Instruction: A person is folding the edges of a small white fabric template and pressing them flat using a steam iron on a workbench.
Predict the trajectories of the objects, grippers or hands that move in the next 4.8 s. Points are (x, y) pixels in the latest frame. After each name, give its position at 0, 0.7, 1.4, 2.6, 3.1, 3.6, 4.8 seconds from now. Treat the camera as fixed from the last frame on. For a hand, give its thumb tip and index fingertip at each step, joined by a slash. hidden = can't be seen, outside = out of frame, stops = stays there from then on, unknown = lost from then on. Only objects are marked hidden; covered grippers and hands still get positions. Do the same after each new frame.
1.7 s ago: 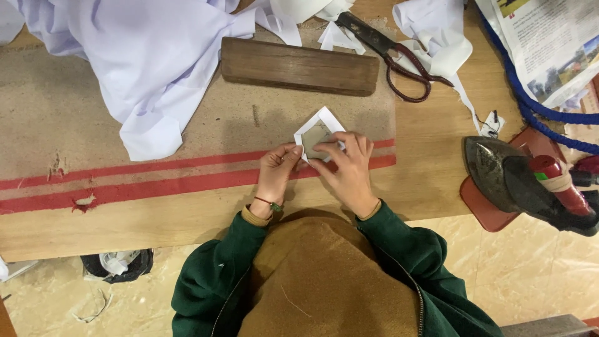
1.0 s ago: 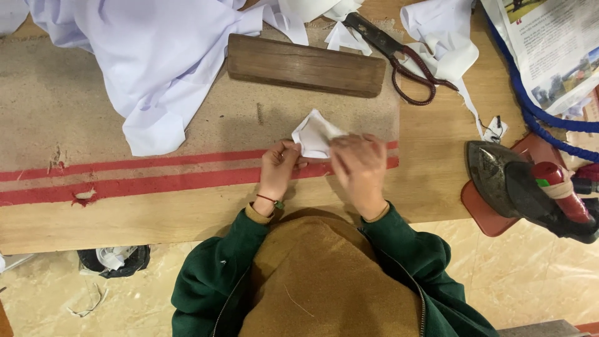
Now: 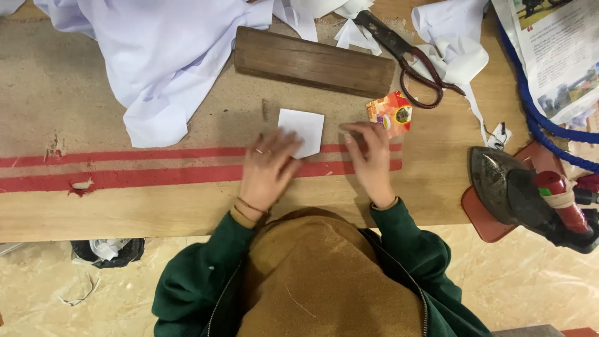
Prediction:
left hand: (301, 157)/(303, 138) (287, 115)/(284, 104) (305, 183)/(304, 149) (291, 152)/(294, 145) (306, 189)/(308, 154) (306, 188)/(310, 154) (301, 180)/(306, 145)
right hand: (347, 137)/(346, 126) (320, 122)/(319, 116) (317, 160)/(313, 143) (311, 161)/(305, 153) (328, 146)/(330, 146) (324, 146)/(336, 148) (316, 180)/(318, 143)

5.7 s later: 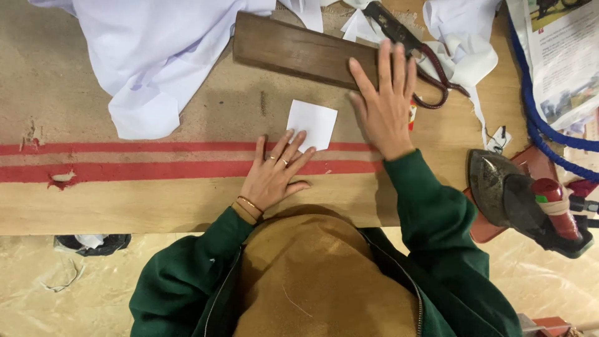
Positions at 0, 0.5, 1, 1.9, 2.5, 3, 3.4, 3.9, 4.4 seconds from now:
dark wooden block: (314, 52) (313, 37) stops
left hand: (314, 188)/(317, 146) (322, 189)/(322, 145) (328, 183)/(333, 142) (326, 181)/(333, 143) (326, 182)/(333, 143) (328, 185)/(332, 141) (330, 186)/(332, 141) (332, 166)/(330, 125) (334, 164)/(334, 121)
right hand: (350, 89)/(352, 58) (361, 74)/(364, 43) (332, 115)/(337, 109) (330, 111)/(331, 109) (331, 112)/(334, 110) (376, 93)/(379, 69) (406, 75)/(410, 57) (335, 116)/(339, 105) (335, 112)/(338, 107)

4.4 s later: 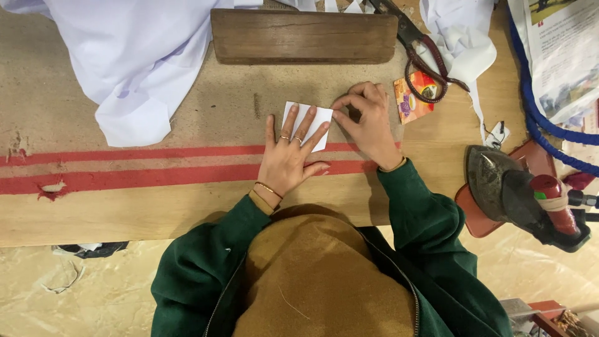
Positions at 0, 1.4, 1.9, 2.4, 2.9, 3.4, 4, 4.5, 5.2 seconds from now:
left hand: (331, 166)/(331, 123) (290, 103)/(287, 98) (330, 157)/(333, 123) (328, 158)/(332, 123) (329, 158)/(330, 123) (329, 158)/(330, 122) (329, 158)/(331, 122) (328, 156)/(333, 124) (327, 173)/(330, 135)
right hand: (331, 113)/(334, 108) (330, 138)/(326, 105) (338, 130)/(333, 102) (336, 112)/(337, 109) (334, 113)/(337, 114) (332, 113)/(336, 113) (332, 112)/(336, 118) (336, 122)/(325, 103) (349, 137)/(352, 102)

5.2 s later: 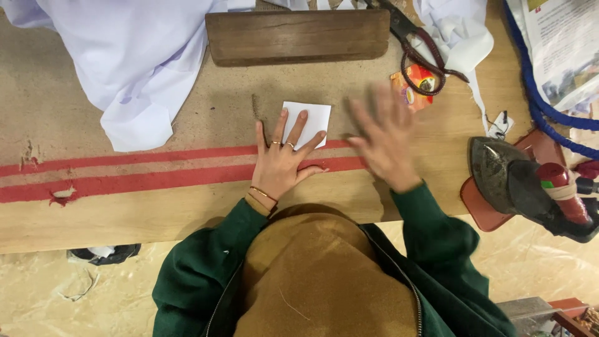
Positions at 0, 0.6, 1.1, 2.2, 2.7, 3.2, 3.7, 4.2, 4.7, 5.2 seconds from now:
dark wooden block: (298, 37) (298, 37) (298, 37) (298, 37) (298, 37) (298, 37) (297, 39) (299, 72) (320, 127) (247, 65)
steam iron with red handle: (532, 186) (517, 186) (381, 139) (330, 139) (339, 137) (314, 109) (337, 157) (426, 197) (522, 198) (524, 195)
left hand: (326, 169)/(327, 131) (325, 173)/(323, 131) (323, 171)/(323, 134) (245, 120)/(250, 110) (256, 88)/(257, 76) (182, 54)/(183, 44) (305, 76)/(299, 22) (306, 109)/(314, 50) (327, 147)/(330, 113) (270, 87)/(236, 47)
right hand: (346, 131)/(347, 97) (525, 191)/(540, 178) (372, 139)/(403, 115) (308, 165)/(334, 141) (312, 168)/(338, 145) (266, 132)/(307, 115) (293, 188)/(325, 161) (394, 215)/(424, 204) (529, 188)/(550, 194) (535, 179)/(561, 182)

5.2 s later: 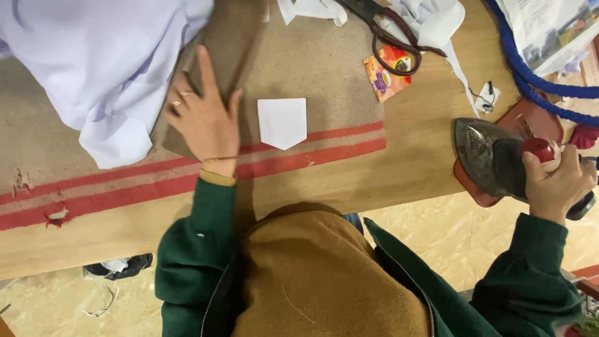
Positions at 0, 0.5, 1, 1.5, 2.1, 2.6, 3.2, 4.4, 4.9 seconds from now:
white fabric pocket piece: (283, 123) (270, 125) (275, 123) (323, 129) (282, 111) (279, 109) stops
dark wooden block: (215, 67) (200, 70) stops
left hand: (243, 87)/(199, 51) (277, 140)/(245, 121) (279, 135)/(250, 110) (309, 126)/(313, 113) (288, 136)/(290, 131) (291, 133)/(297, 125) (306, 134)/(304, 111) (308, 138)/(303, 117) (306, 119)/(303, 107)
right hand: (530, 147)/(558, 148) (354, 116)/(356, 94) (295, 116)/(297, 112) (336, 135)/(337, 129) (337, 119)/(339, 108) (309, 91)/(308, 89) (310, 89)/(307, 84) (312, 105)/(306, 90) (331, 92)/(326, 89)

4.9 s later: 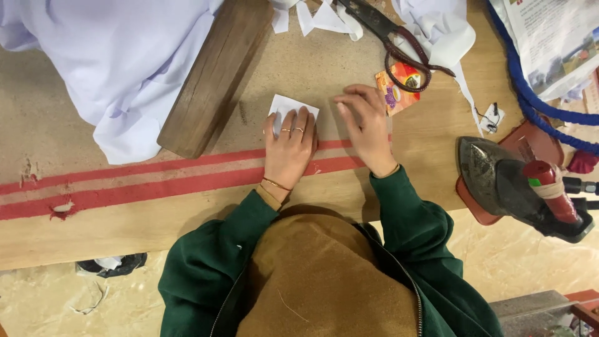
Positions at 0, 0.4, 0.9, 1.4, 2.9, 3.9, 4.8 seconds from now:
white fabric pocket piece: (292, 114) (307, 114) (322, 138) (318, 125) stops
left hand: (314, 127)/(311, 116) (315, 126)/(314, 123) (306, 126)/(309, 116) (299, 119)/(302, 105) (289, 121)/(293, 98) (273, 114)/(289, 100) (289, 116)/(297, 98)
right hand: (341, 103)/(336, 100) (329, 118)/(326, 100) (327, 126)/(323, 121) (341, 121)/(337, 107) (348, 105)/(333, 106) (360, 96)/(339, 102) (346, 109)/(334, 111)

